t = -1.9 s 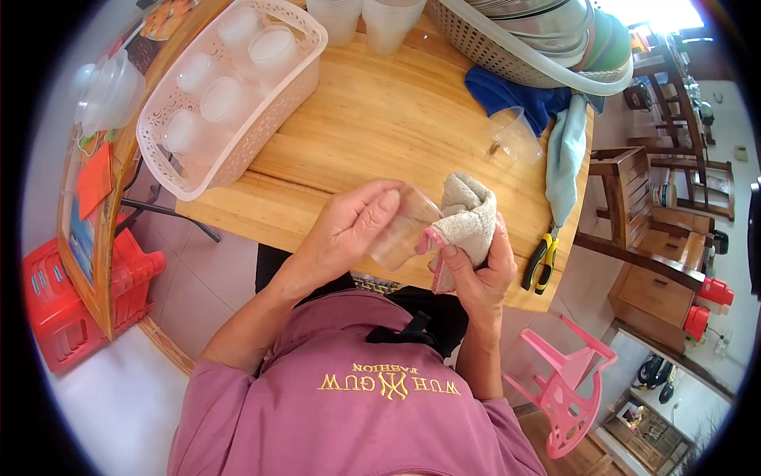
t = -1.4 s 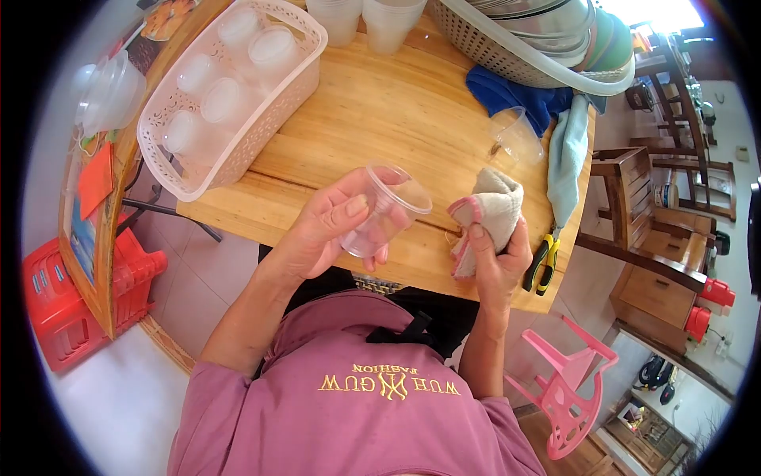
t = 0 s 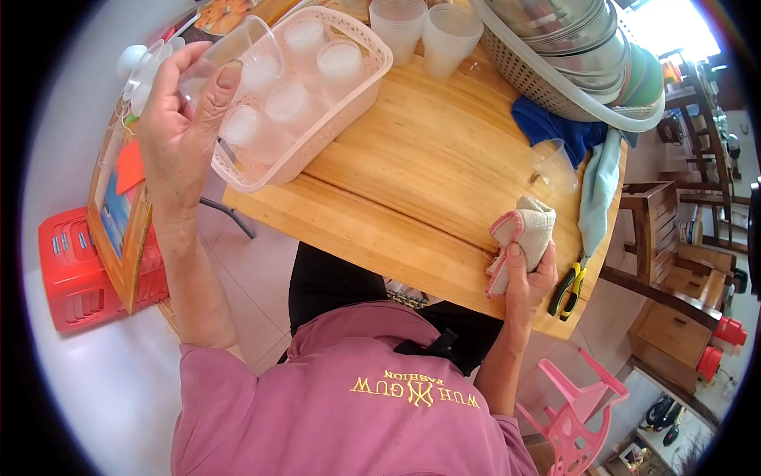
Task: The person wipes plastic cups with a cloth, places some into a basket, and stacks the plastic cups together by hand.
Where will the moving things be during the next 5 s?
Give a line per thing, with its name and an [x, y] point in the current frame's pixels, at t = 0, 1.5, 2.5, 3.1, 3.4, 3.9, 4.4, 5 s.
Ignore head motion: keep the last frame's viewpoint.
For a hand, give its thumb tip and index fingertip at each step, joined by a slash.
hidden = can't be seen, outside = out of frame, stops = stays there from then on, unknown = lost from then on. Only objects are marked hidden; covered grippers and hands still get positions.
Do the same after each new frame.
beige cloth with pink trim: [522, 239] [521, 237] [529, 239] [532, 239] [531, 239] [501, 235] [488, 237] [466, 264]
clear plastic cup: [554, 165] [554, 165] [560, 169] [515, 183] [482, 216] [463, 239] [441, 218] [440, 248]
left hand: [237, 75]/[205, 47] [327, 58]/[305, 22] [549, 174]/[540, 155] [488, 183]/[483, 182] [469, 213]/[453, 205] [451, 199]/[471, 194] [445, 220]/[451, 177] [456, 284]/[467, 233]
right hand: [514, 243]/[525, 228] [514, 241]/[527, 225] [522, 244]/[538, 224] [522, 244]/[536, 225] [524, 244]/[536, 224] [479, 243]/[503, 218] [476, 250]/[499, 218] [489, 284]/[476, 251]

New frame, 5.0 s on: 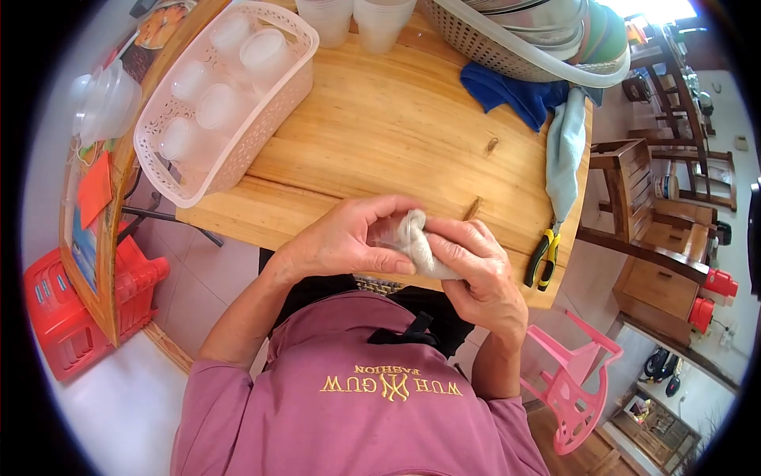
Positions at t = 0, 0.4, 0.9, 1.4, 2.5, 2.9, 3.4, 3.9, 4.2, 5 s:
beige cloth with pink trim: [422, 248] [428, 247] [409, 248] [428, 245] [445, 236] [506, 223] [458, 231] [452, 226] [456, 220] [461, 217]
clear plastic cup: [390, 234] [388, 237] [395, 246] [391, 235] [407, 238] [401, 222] [405, 231] [399, 221] stops
left hand: [412, 271]/[421, 213] [407, 281]/[426, 210] [409, 287]/[422, 226] [408, 260]/[419, 214] [429, 292]/[431, 189] [422, 257]/[427, 177] [398, 185]/[416, 162] [409, 188]/[417, 175] [386, 173]/[420, 176] [394, 190]/[425, 178]
right hand: [451, 265]/[430, 232] [436, 267]/[432, 233] [423, 271]/[421, 252] [443, 272]/[451, 226] [445, 269]/[452, 219] [500, 227]/[501, 205] [448, 247]/[463, 210] [437, 244]/[458, 208] [439, 230]/[453, 202] [447, 227]/[458, 203]

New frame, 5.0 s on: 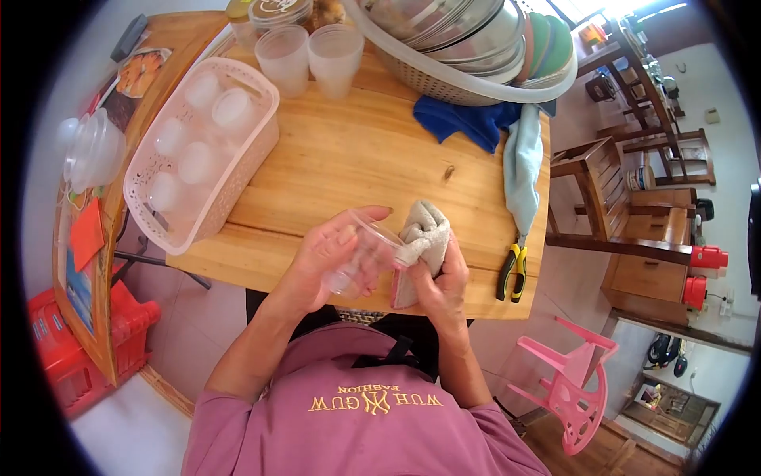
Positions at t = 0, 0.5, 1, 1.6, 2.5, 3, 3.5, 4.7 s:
beige cloth with pink trim: [421, 245] [419, 242] [457, 234] stops
clear plastic cup: [361, 256] [376, 255] [361, 240] [145, 186] hidden hidden hidden hidden
stack of clear plastic cups: [335, 59] [335, 59] [335, 59] [335, 59] [335, 59] [335, 59] [335, 59] [351, 122]
left hand: [350, 230]/[383, 215] [378, 258]/[378, 223] [378, 277]/[360, 205] [171, 197]/[125, 149] [142, 123]/[121, 105] [131, 136]/[121, 110] [365, 248]/[363, 216] [356, 183]/[340, 147]
right hand: [409, 256]/[417, 233] [407, 259]/[415, 228] [450, 233]/[452, 220] [466, 232]/[468, 216] [460, 233]/[463, 217] [453, 236]/[456, 220] [453, 236]/[460, 220] [455, 234]/[463, 218]

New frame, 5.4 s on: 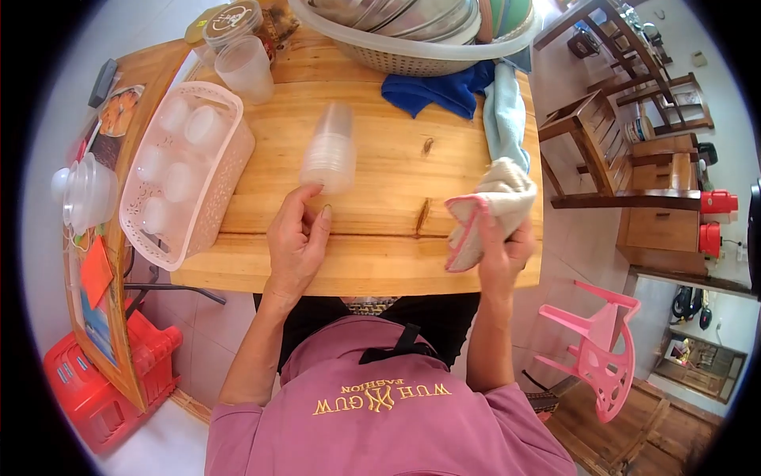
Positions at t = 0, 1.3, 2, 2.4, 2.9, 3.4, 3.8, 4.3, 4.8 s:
stack of clear plastic cups: [329, 150] [343, 137] [338, 157] [327, 162] [327, 172] [317, 172] [313, 177] stops
left hand: [326, 214]/[318, 192] [329, 221]/[318, 192] [357, 183]/[358, 161] [342, 179]/[339, 152] [362, 195]/[347, 162] [357, 191]/[341, 162] [355, 192]/[336, 163] stops
right hand: [484, 212]/[495, 190] [367, 162]/[371, 137] [377, 158]/[373, 151] [375, 160]/[369, 153] [375, 158]/[370, 148] [373, 166]/[361, 169] [370, 169]/[358, 174] [370, 166]/[360, 171] [363, 178]/[356, 171]

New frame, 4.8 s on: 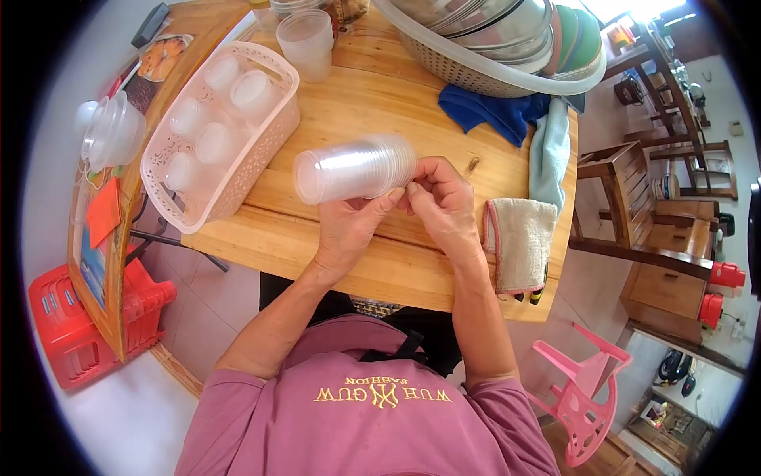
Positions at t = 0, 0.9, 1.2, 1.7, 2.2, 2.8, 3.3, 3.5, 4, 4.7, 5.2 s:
stack of clear plastic cups: [354, 169] [350, 165] [352, 166] [340, 166] [338, 165] [344, 164] [338, 164] [337, 163] [350, 162] stops
clear plastic cup: hidden hidden hidden [418, 149] [403, 124] [351, 45] stops
clear plastic cup: hidden hidden hidden hidden hidden hidden [412, 142] [419, 133] [369, 75] stops
left hand: [399, 193]/[383, 160] [393, 188]/[382, 162] [395, 189]/[384, 162] [387, 189]/[367, 157] [385, 186]/[362, 151] [391, 186]/[376, 158] [386, 184]/[367, 152] [385, 183]/[366, 151] [396, 187]/[382, 157] stops
right hand: [408, 184]/[404, 175] [408, 186]/[402, 176] [408, 185]/[405, 177] [443, 168]/[444, 164] [430, 158]/[433, 144] [402, 175]/[399, 176] [452, 153]/[444, 158] [454, 152]/[448, 151] [403, 174]/[396, 177] [406, 173]/[397, 176] [409, 174]/[407, 174]

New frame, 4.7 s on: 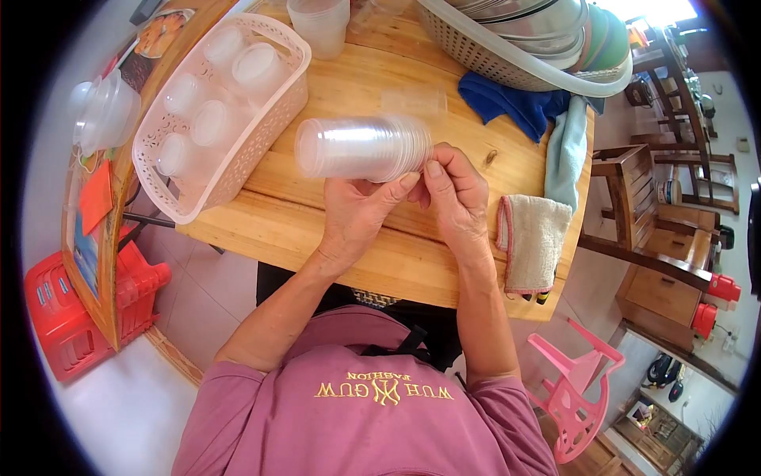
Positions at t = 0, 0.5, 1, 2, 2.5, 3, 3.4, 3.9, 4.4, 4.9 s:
clear plastic cup: hidden hidden hidden hidden [433, 130] [416, 86] stops
clear plastic cup: hidden hidden hidden hidden hidden hidden [424, 146] [441, 138] [433, 115] [430, 100]
left hand: [413, 179]/[400, 146] [412, 179]/[399, 144] [413, 177]/[402, 149] [412, 182]/[401, 148] [405, 176]/[386, 140] [416, 181]/[404, 148] [418, 185]/[404, 148] [410, 177]/[389, 139] [415, 179]/[395, 142] [419, 182]/[409, 153]
right hand: [426, 164]/[415, 167] [429, 165]/[426, 165] [426, 170]/[421, 162] [428, 171]/[429, 168] [449, 154]/[453, 149] [429, 167]/[416, 161] [439, 165]/[425, 163] [461, 151]/[461, 154] [470, 152]/[476, 142] [428, 170]/[420, 164]

